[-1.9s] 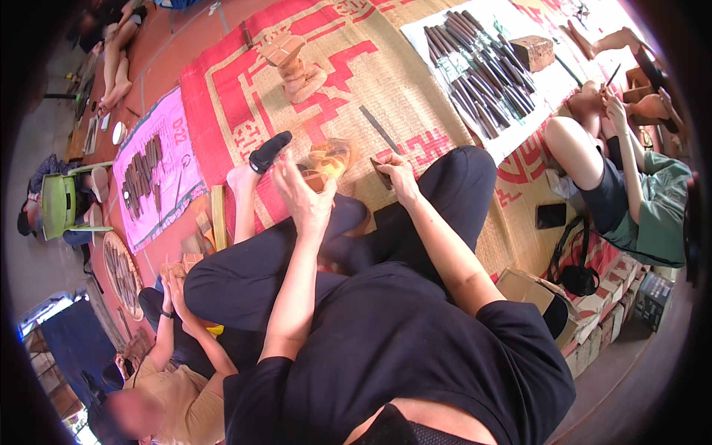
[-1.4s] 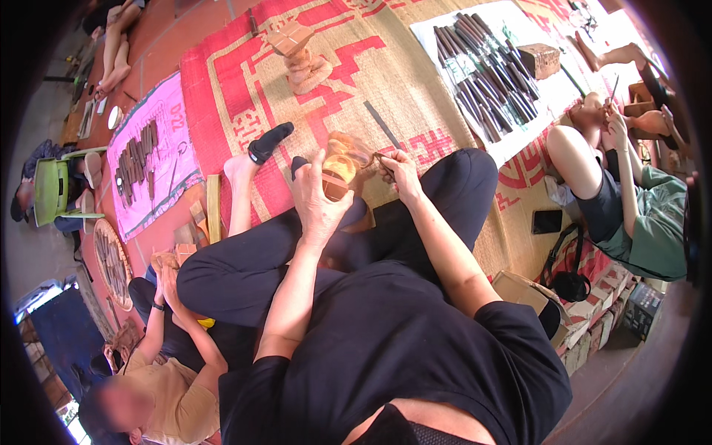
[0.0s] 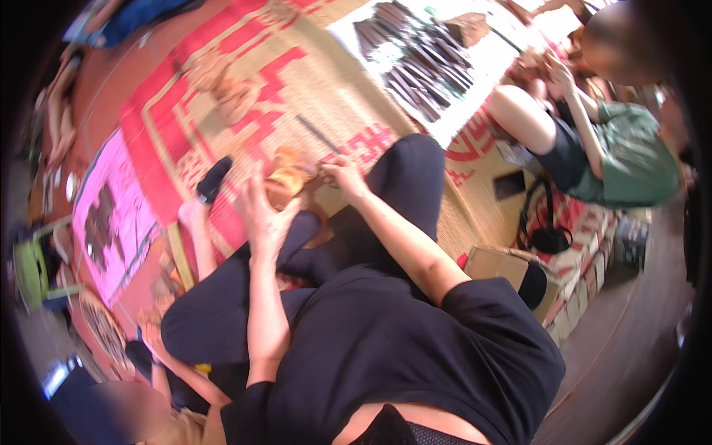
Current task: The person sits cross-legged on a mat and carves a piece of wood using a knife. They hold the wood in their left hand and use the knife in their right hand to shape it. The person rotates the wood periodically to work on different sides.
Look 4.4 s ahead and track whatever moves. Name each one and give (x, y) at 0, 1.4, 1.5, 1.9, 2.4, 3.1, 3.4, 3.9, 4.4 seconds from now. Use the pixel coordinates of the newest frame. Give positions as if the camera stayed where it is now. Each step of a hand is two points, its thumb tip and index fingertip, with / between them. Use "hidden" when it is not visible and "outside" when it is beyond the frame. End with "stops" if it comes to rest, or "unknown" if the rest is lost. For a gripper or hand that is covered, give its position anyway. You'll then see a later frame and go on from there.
flat brush with orange wooden handle: (171, 271) (171, 271) (171, 271) (171, 271) (173, 265) (113, 250) (106, 122) (368, 127) (351, 138)
small dark carving tool: (326, 176) (347, 165) (345, 156) (342, 149) (343, 147) (342, 150) stops
left hand: (292, 201)/(258, 164) (310, 177)/(277, 147) (311, 167)/(277, 137) (265, 131)/(247, 105) (171, 258)/(163, 262) (127, 236)/(115, 235) (145, 109)/(132, 89) (365, 138)/(356, 122) (295, 162)/(275, 136)
right hand: (323, 166)/(326, 167) (343, 149)/(342, 145) (343, 143)/(344, 136) (348, 145)/(350, 131) (352, 151)/(352, 139) (351, 143)/(352, 131) (349, 126)/(352, 109) (387, 122)/(364, 104) (341, 139)/(343, 133)

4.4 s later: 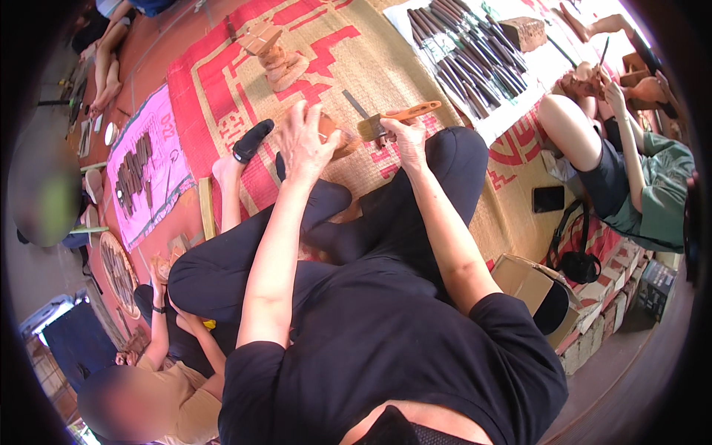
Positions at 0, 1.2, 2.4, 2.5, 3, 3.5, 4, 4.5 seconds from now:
carved wooden figurine with square base: (333, 136) (319, 141) stops
flat brush with orange wooden handle: (395, 118) (355, 117) (354, 107) (348, 101) (339, 107) (326, 106) (326, 100) (321, 110)
left hand: (334, 132)/(318, 104) (302, 133)/(287, 121) (303, 138)/(287, 123) (305, 138)/(288, 123) stops
right hand: (385, 118)/(388, 113) (346, 125)/(349, 120) (343, 111)/(346, 109) (338, 109)/(340, 108) (328, 113)/(336, 111) (319, 116)/(327, 112) (321, 117)/(330, 110) (318, 127)/(328, 118)

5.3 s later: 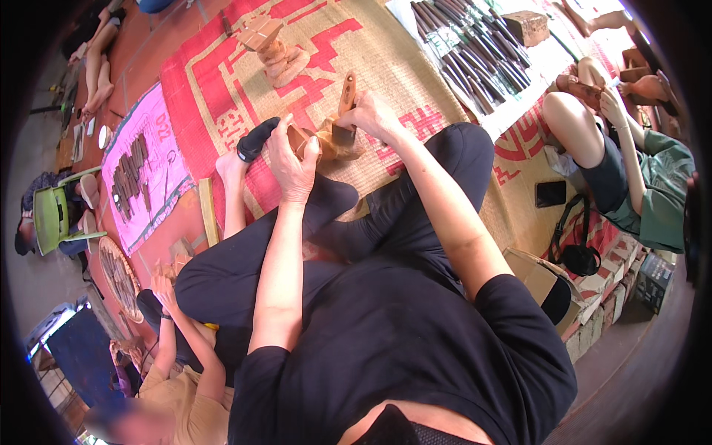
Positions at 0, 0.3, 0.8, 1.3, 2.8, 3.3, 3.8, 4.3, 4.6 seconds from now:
flat brush with orange wooden handle: (346, 108) (358, 102) (353, 110) (359, 108) (350, 126) (345, 117) (353, 115) (339, 105) (332, 96)
right hand: (340, 125)/(348, 117) (347, 112)/(350, 108) (345, 118)/(347, 116) (347, 115)/(352, 112) (343, 139)/(348, 130) (336, 130)/(344, 125) (342, 126)/(347, 121) (329, 118)/(335, 113) (322, 110)/(330, 104)

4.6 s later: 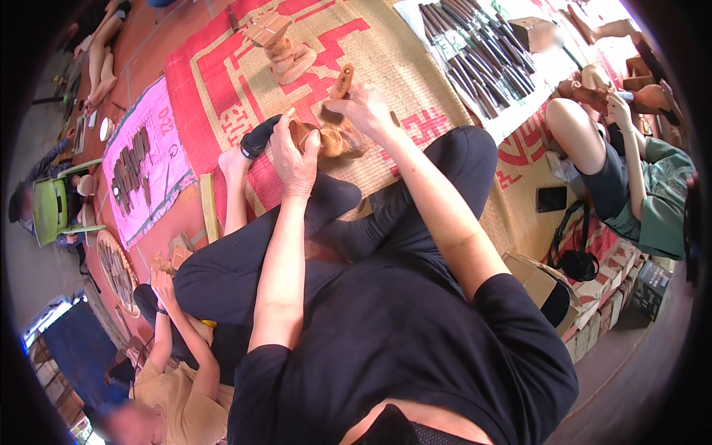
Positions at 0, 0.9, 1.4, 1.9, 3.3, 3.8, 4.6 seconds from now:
flat brush with orange wooden handle: (338, 95) (338, 102) (333, 97) (341, 109) (336, 100) (344, 94) (336, 98)
right hand: (328, 108)/(337, 103) (334, 117)/(343, 110) (331, 112)/(340, 107) (339, 119)/(346, 112) (336, 112)/(343, 103) stops

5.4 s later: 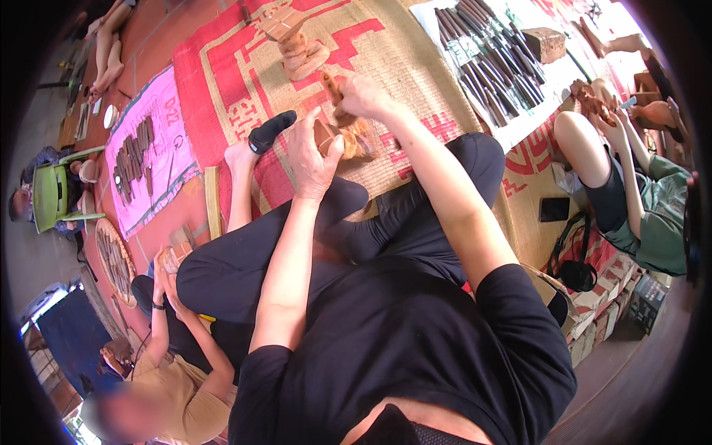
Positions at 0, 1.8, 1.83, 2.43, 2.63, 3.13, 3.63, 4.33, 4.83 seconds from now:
carved wooden figurine with square base: (344, 138) (344, 132) (343, 131) (343, 133) (344, 132) (343, 133) (344, 132) (349, 131) (356, 129)
flat brush with orange wooden handle: (337, 98) (366, 97) (367, 98) (372, 89) (374, 99) (370, 90) (368, 98) (367, 95) (376, 123)
left hand: (340, 134)/(318, 108) (333, 126)/(308, 103) (334, 126)/(309, 103) (335, 126)/(311, 103) (335, 126)/(311, 102) (335, 126)/(311, 102) (335, 126)/(310, 101) (344, 121)/(319, 97) (356, 115)/(332, 89)
right hand: (338, 108)/(346, 99) (358, 106)/(366, 101) (357, 109)/(365, 104) (362, 97)/(367, 93) (367, 110)/(372, 105) (360, 97)/(368, 93) (359, 107)/(364, 102) (358, 104)/(368, 100) (368, 128)/(373, 122)

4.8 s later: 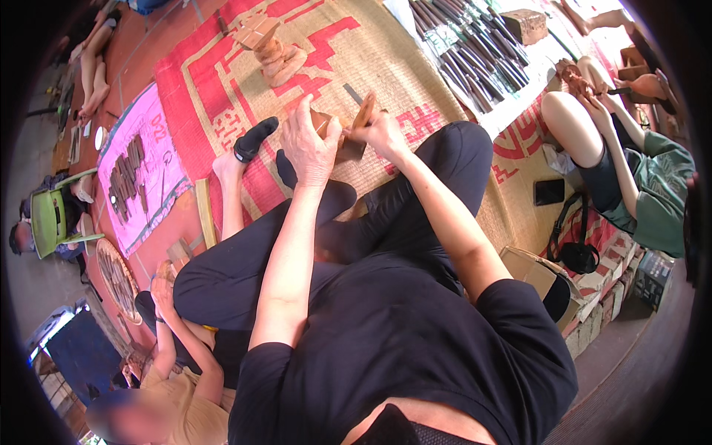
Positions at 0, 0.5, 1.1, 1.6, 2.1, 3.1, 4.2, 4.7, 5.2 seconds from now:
carved wooden figurine with square base: (337, 133) (336, 134) (335, 135) (334, 136) (330, 136) (337, 140) (333, 135) (327, 137) (321, 126)
flat brush with orange wooden handle: (359, 125) (362, 119) (365, 101) (366, 101) (365, 106) (399, 117) (404, 122) (406, 124) (399, 127)
right hand: (351, 131)/(356, 124) (355, 124)/(360, 121) (356, 103)/(360, 102) (356, 104)/(359, 101) (359, 106)/(368, 106) (390, 114)/(391, 108) (406, 115)/(408, 112) (407, 115)/(414, 115) (400, 123)/(402, 124)

